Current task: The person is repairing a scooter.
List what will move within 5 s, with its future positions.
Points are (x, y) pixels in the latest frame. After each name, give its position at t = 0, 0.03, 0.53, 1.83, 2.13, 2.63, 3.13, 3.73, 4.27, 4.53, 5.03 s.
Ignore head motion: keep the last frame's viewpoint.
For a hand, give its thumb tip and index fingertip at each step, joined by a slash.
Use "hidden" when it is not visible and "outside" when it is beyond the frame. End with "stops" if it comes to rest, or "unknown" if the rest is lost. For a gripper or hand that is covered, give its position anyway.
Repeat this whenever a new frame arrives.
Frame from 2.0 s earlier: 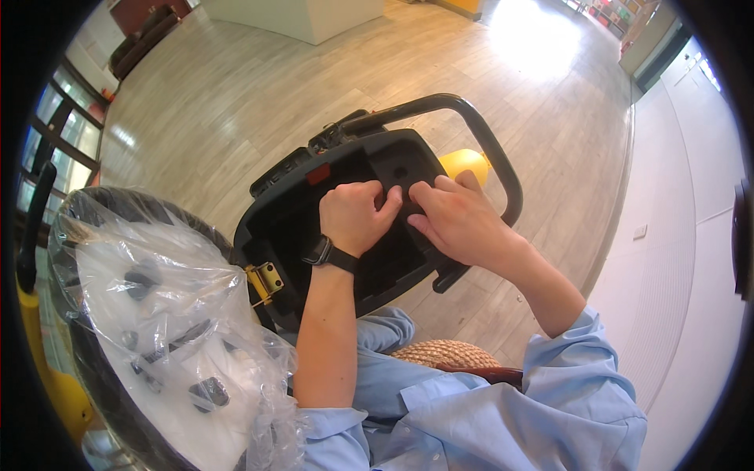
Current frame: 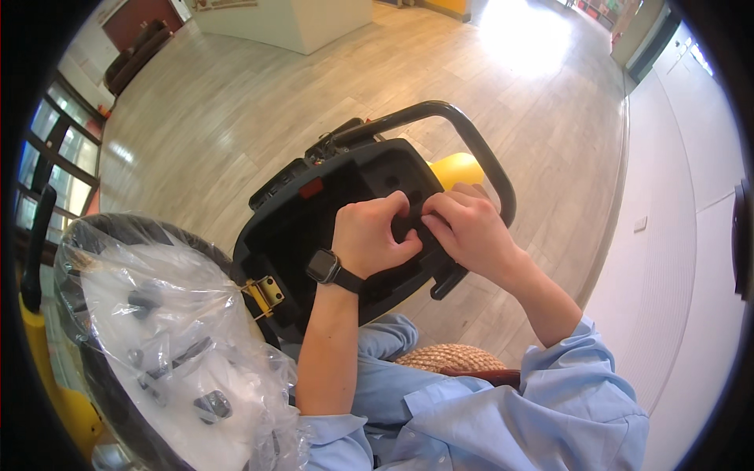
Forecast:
small metal hex key: hidden hidden hidden (401, 224) (410, 209) (412, 211) (412, 213) (410, 214) (428, 209) (437, 202) (435, 205)
left hand: (412, 234)/(402, 218) (412, 234)/(402, 218) (399, 226)/(394, 209) (407, 245)/(392, 225) (418, 227)/(402, 199) (414, 237)/(398, 224) (417, 236)/(405, 220) (418, 238)/(404, 219) (415, 236)/(417, 222) (423, 245)/(438, 233) (430, 235)/(429, 229)
right hand: (429, 222)/(430, 218) (427, 223)/(429, 219) (419, 224)/(413, 213) (414, 236)/(408, 227) (421, 240)/(414, 228) (419, 205)/(424, 204) (419, 206)/(422, 207) (416, 208)/(421, 209) (432, 185)/(434, 195) (450, 175)/(442, 191) (447, 176)/(441, 194)

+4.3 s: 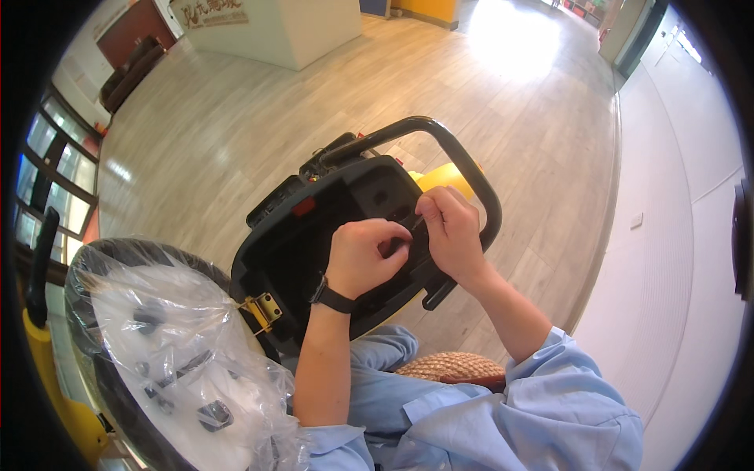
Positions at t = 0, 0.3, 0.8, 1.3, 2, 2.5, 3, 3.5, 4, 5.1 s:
small metal hex key: (416, 223) (425, 216) (423, 218) (417, 220) (294, 247) hidden hidden hidden hidden hidden
left hand: (405, 249)/(407, 236) (413, 257)/(428, 245) (420, 248)/(420, 241) (358, 280)/(351, 272) (345, 361)/(321, 344) (346, 343)/(321, 340) stops
right hand: (419, 199)/(422, 208) (436, 188)/(430, 204) (433, 189)/(429, 207) (420, 198)/(421, 204) (315, 247)/(319, 242) (264, 281)/(266, 275) (264, 283)/(268, 279) (285, 320)/(283, 318) (289, 313)/(283, 314) (284, 327)/(284, 325)

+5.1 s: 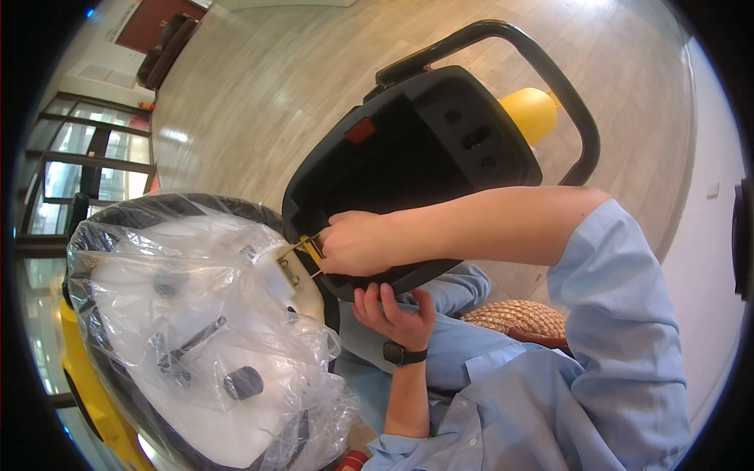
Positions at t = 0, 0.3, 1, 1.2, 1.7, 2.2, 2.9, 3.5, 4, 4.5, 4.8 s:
right hand: (344, 268)/(345, 266) (354, 264)/(357, 257) (340, 270)/(342, 261) (341, 271)/(342, 261) (337, 272)/(341, 263) (347, 267)/(348, 259) (340, 267)/(335, 254) (344, 267)/(353, 259) (352, 263)/(356, 256) (340, 270)/(342, 259) (343, 269)/(349, 259)

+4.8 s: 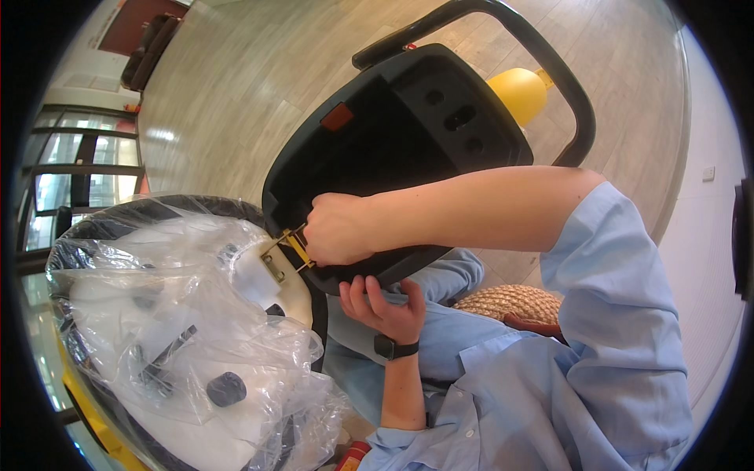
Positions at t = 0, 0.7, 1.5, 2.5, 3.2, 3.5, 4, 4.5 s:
plastic-wrapped scooter seat: (184, 337) (187, 347) (220, 341) (215, 349) (214, 346) stops
left hand: (402, 279)/(366, 277) outside/(251, 424) (289, 425)/(271, 413) (291, 431)/(271, 419) (291, 429)/(272, 420) stops
right hand: (330, 261)/(336, 250) (340, 254)/(336, 246) (327, 203)/(330, 190) (345, 240)/(338, 235) (331, 246)/(327, 244) (338, 246)/(323, 247) (339, 252)/(336, 241) (341, 253)/(338, 245)

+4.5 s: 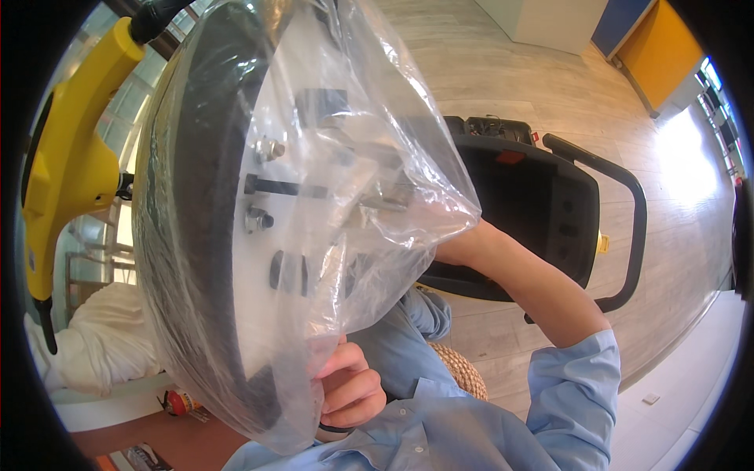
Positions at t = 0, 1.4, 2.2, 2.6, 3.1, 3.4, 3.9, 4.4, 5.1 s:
right hand: (404, 235)/(405, 227) (402, 233)/(402, 223) (406, 229)/(396, 220) (409, 232)/(398, 218) (405, 236)/(397, 222) (397, 237)/(399, 221) (398, 234)/(398, 225) (402, 234)/(388, 220) (407, 233)/(396, 227)

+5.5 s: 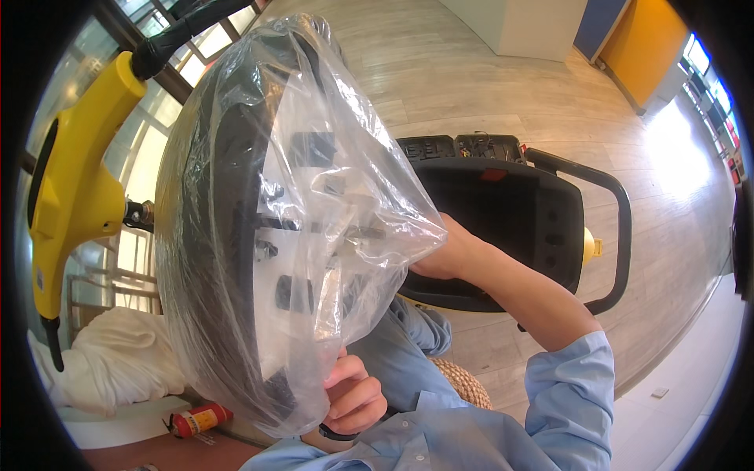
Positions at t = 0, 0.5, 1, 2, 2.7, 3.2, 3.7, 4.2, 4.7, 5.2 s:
plastic-wrapped scooter seat: (279, 234) (277, 233) (278, 232) (268, 231) (267, 226) (260, 222) (276, 222) (259, 228) (256, 224) (253, 222)
small metal hex key: hidden hidden hidden hidden (389, 265) (449, 215) (427, 209) (401, 200) (401, 203) (396, 196)
right hand: (393, 255)/(400, 246) (413, 249)/(405, 241) (400, 253)/(410, 246) (405, 254)/(409, 245) (402, 258)/(397, 255) (474, 228)/(470, 221) (438, 213)/(451, 214) (403, 207)/(408, 200) (403, 208)/(411, 203) (406, 200)/(412, 196)

